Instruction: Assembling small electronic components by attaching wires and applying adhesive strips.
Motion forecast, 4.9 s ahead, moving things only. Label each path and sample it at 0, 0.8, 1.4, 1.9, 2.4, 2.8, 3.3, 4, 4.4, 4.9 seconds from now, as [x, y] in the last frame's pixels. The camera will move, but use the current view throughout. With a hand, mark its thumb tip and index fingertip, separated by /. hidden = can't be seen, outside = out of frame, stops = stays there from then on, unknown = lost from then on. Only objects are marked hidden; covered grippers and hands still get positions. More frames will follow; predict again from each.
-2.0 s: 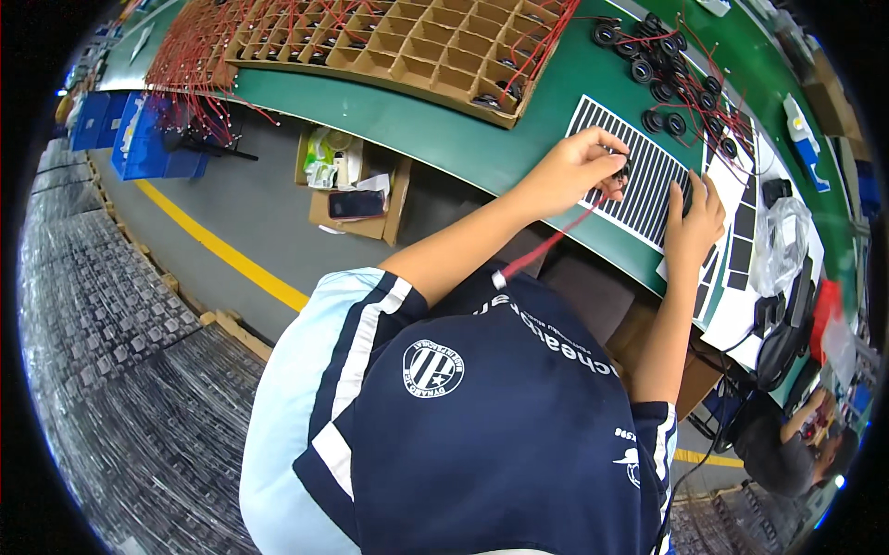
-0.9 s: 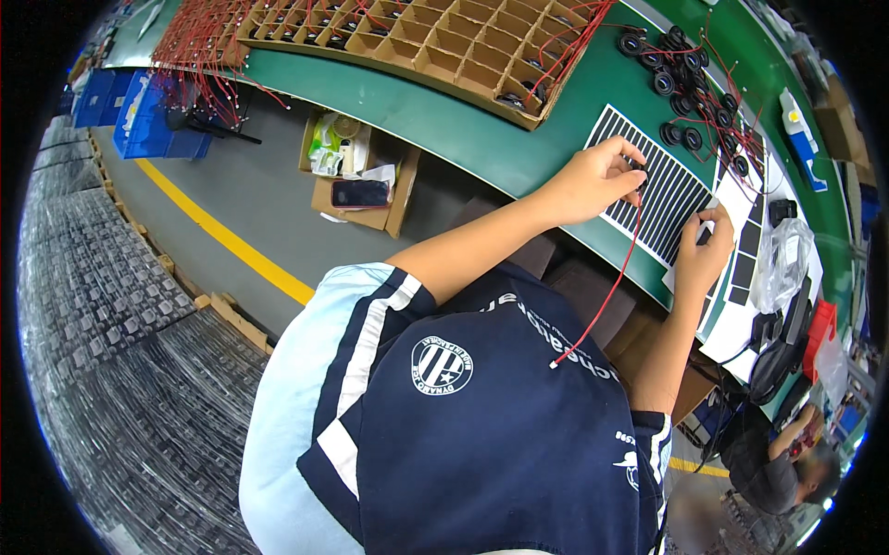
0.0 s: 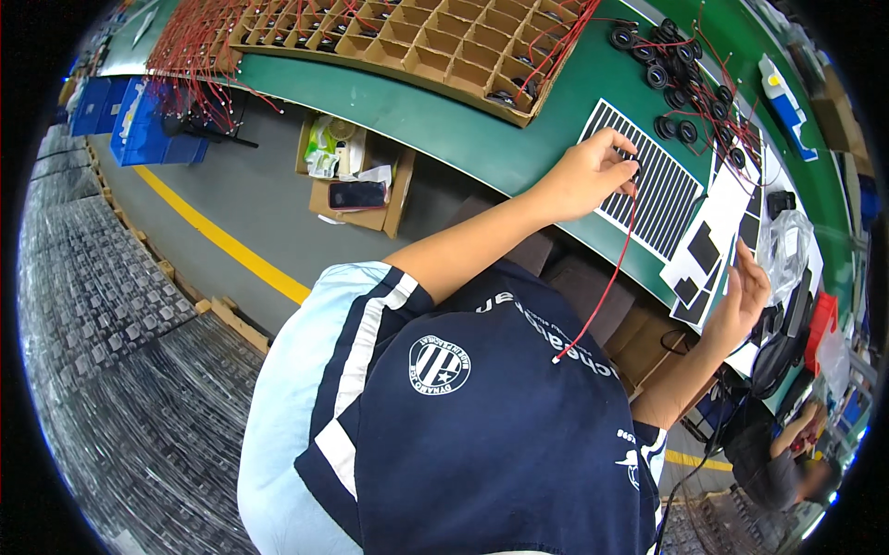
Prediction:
small round black speaker with red wire: hidden [628, 168] [633, 166] [634, 181] [647, 212] [652, 239] [650, 241] [645, 236] [656, 238] [702, 276]
black adhesive foam strip: hidden hidden [735, 250] [771, 325] [696, 316] [674, 320] [678, 324] [675, 330] [679, 329] [710, 316]
right hand: [735, 271]/[746, 265] [705, 216]/[721, 210] [747, 246]/[741, 238] [764, 327]/[779, 318] [710, 294]/[723, 259] [682, 287]/[683, 276] [687, 292]/[690, 283] [683, 305]/[688, 288] [687, 305]/[697, 292] [679, 346]/[692, 323]

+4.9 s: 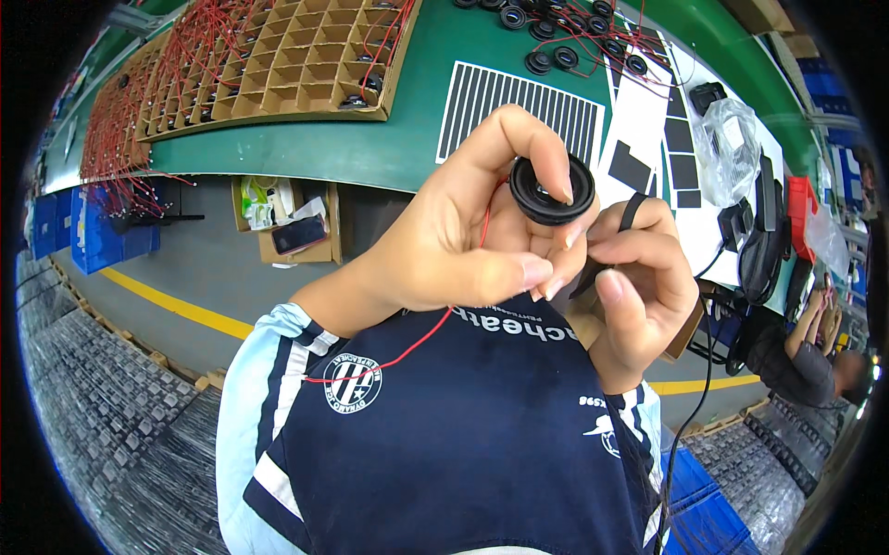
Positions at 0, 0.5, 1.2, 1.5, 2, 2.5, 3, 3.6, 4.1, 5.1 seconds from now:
small round black speaker with red wire: [551, 187] [559, 236] [548, 258] [530, 280] [509, 350] [500, 368] [498, 372] [507, 353] [511, 345] [517, 347]
black adhesive foam strip: [618, 233] [616, 249] [613, 252] [632, 263] [642, 306] [635, 331] [633, 330] [635, 313] [647, 296] [647, 300]
left hand: [553, 280]/[535, 168] [551, 342]/[552, 237] [552, 347]/[544, 262] [549, 348]/[533, 327] [539, 367]/[520, 391] [548, 358]/[513, 389] [550, 354]/[517, 383] [545, 353]/[521, 374] [554, 320]/[533, 363] [542, 345]/[534, 369]
right hand: [590, 280]/[598, 248] [562, 332]/[592, 290] [554, 336]/[592, 291] [555, 333]/[595, 290] [556, 319]/[592, 300] [556, 313]/[592, 321] [564, 325]/[590, 311] [576, 306]/[593, 294] [578, 288]/[596, 277] [582, 291]/[603, 280]

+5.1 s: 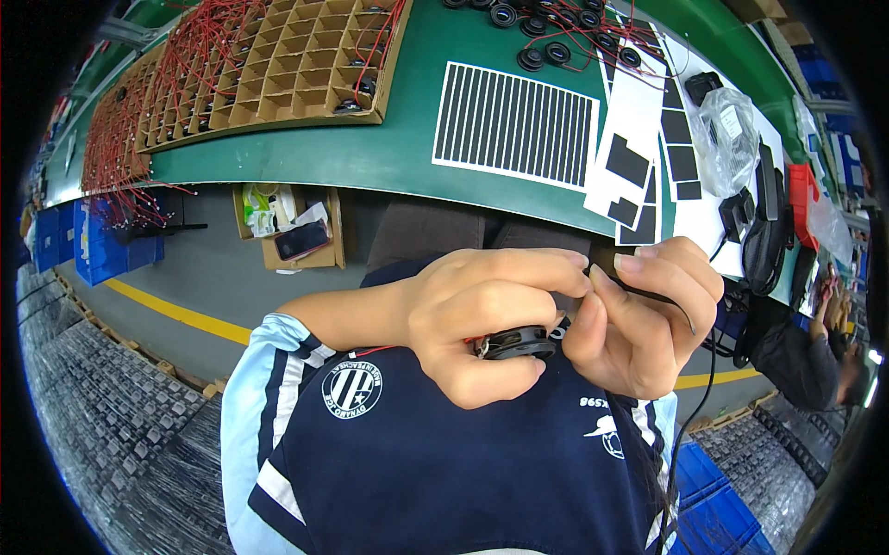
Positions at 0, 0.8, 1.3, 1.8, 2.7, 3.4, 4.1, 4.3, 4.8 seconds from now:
small round black speaker with red wire: [515, 344] [514, 348] [516, 346] [524, 340] [517, 348] [522, 345] [526, 341] [522, 319] [505, 248]
black adhesive foam strip: [646, 293] [653, 292] [652, 290] [653, 282] [659, 286] [658, 289] [663, 258] [660, 247] [651, 231]
right hand: [579, 286]/[600, 274] [572, 294]/[597, 281] [578, 296]/[598, 279] [591, 285]/[604, 271] [581, 291]/[606, 279] [589, 286]/[610, 275] [601, 280]/[612, 269] [602, 278]/[612, 262] [590, 283]/[605, 269]

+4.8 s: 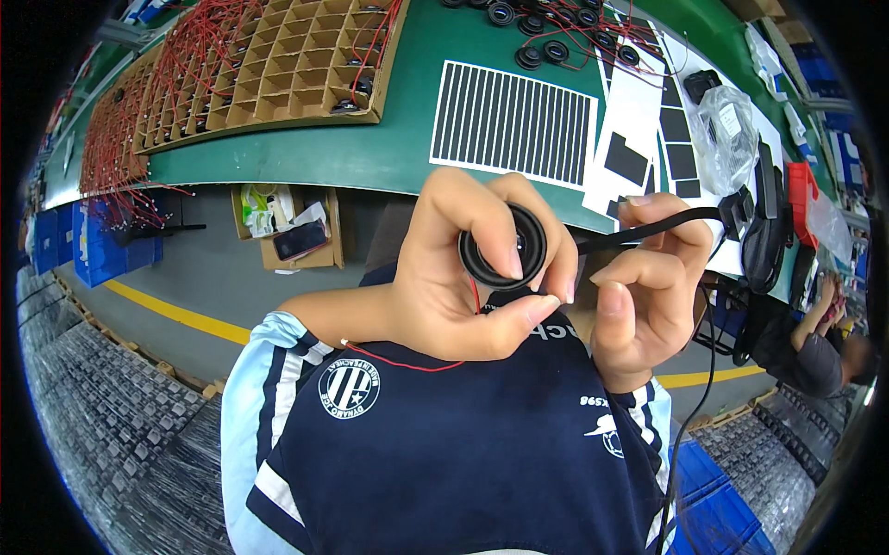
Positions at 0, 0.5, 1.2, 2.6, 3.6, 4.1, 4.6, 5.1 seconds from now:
small round black speaker with red wire: [503, 247] [519, 260] [564, 257] [564, 254] [566, 274] [568, 266] [569, 271] [574, 276]
black adhesive foam strip: [650, 229] [645, 233] [665, 249] [644, 241] [582, 229] [606, 234] [591, 230] [589, 243]
left hand: [553, 315]/[514, 255] [548, 328]/[516, 259] [562, 348]/[565, 264] [568, 324]/[568, 248] [567, 336]/[602, 266] [569, 327]/[610, 217] [573, 326]/[587, 266] [576, 335]/[607, 283]
right hand: [589, 282]/[604, 268] [573, 300]/[594, 279] [564, 358]/[586, 343] [556, 364]/[576, 336] [576, 384]/[578, 348] [572, 373]/[574, 335] [572, 373]/[579, 338] [575, 387]/[586, 356]

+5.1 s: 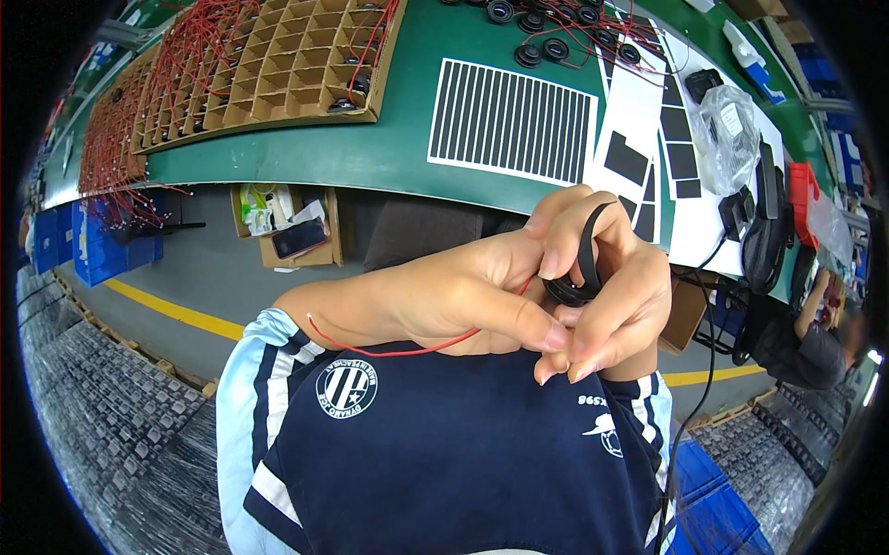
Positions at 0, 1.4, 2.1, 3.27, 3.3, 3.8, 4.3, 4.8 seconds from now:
small round black speaker with red wire: [571, 279] [576, 288] [578, 294] [582, 294] [582, 294] [562, 283] [553, 231] [539, 186]
black adhesive foam strip: [586, 246] [628, 278] [619, 277] [636, 284] [636, 284] [675, 254] [643, 194] [593, 257]
left hand: [572, 338]/[605, 286] [555, 374]/[622, 252] [562, 365]/[626, 251] [567, 370]/[628, 260] [563, 371]/[626, 256] [558, 368]/[561, 283] [554, 275]/[580, 194] [533, 218]/[535, 154]
right hand: [571, 390]/[582, 359] [525, 408]/[554, 399] [518, 383]/[549, 378] [548, 372]/[584, 361] [549, 370]/[584, 360] [621, 346]/[743, 222] [627, 280]/[691, 151] [596, 240]/[599, 225]

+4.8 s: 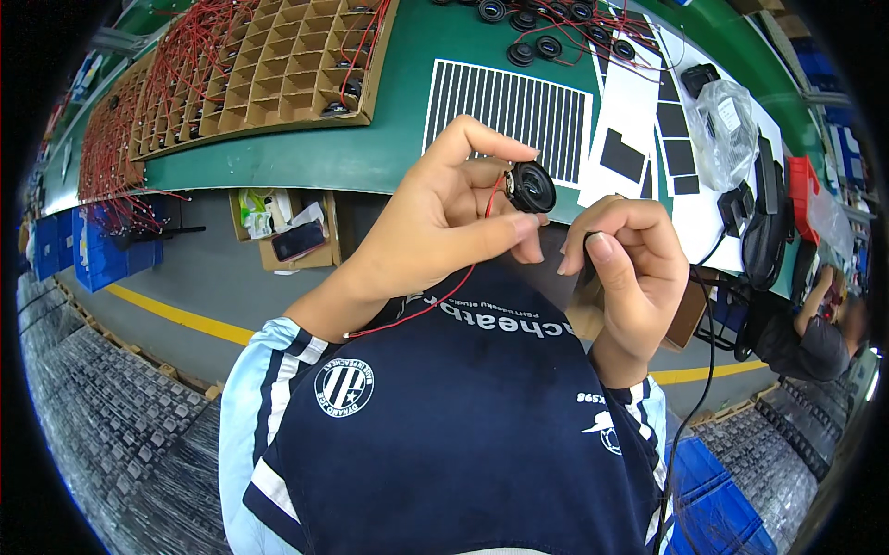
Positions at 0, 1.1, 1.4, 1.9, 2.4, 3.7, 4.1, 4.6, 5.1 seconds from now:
small round black speaker with red wire: [531, 187] [541, 216] [537, 206] [526, 187] [530, 190] [525, 184] [526, 168] [532, 178] [522, 175]
black adhesive foam strip: [588, 258] [565, 228] [575, 224] [550, 216] [547, 200] [534, 186] [544, 191] [545, 179] [526, 167]
left hand: [525, 220]/[527, 154] [535, 241]/[541, 183] [525, 230]/[546, 181] [533, 207]/[517, 157] [514, 177]/[521, 163] [542, 190]/[517, 173] [533, 163]/[514, 148] [522, 146]/[514, 160] [546, 185]/[520, 166]
right hand: [590, 241]/[593, 225] [567, 227]/[572, 221] [557, 218]/[573, 210] [557, 236]/[568, 236] [552, 215]/[568, 218] [542, 214]/[552, 215] [547, 215]/[553, 219] [547, 201]/[551, 207] [540, 200]/[554, 201]

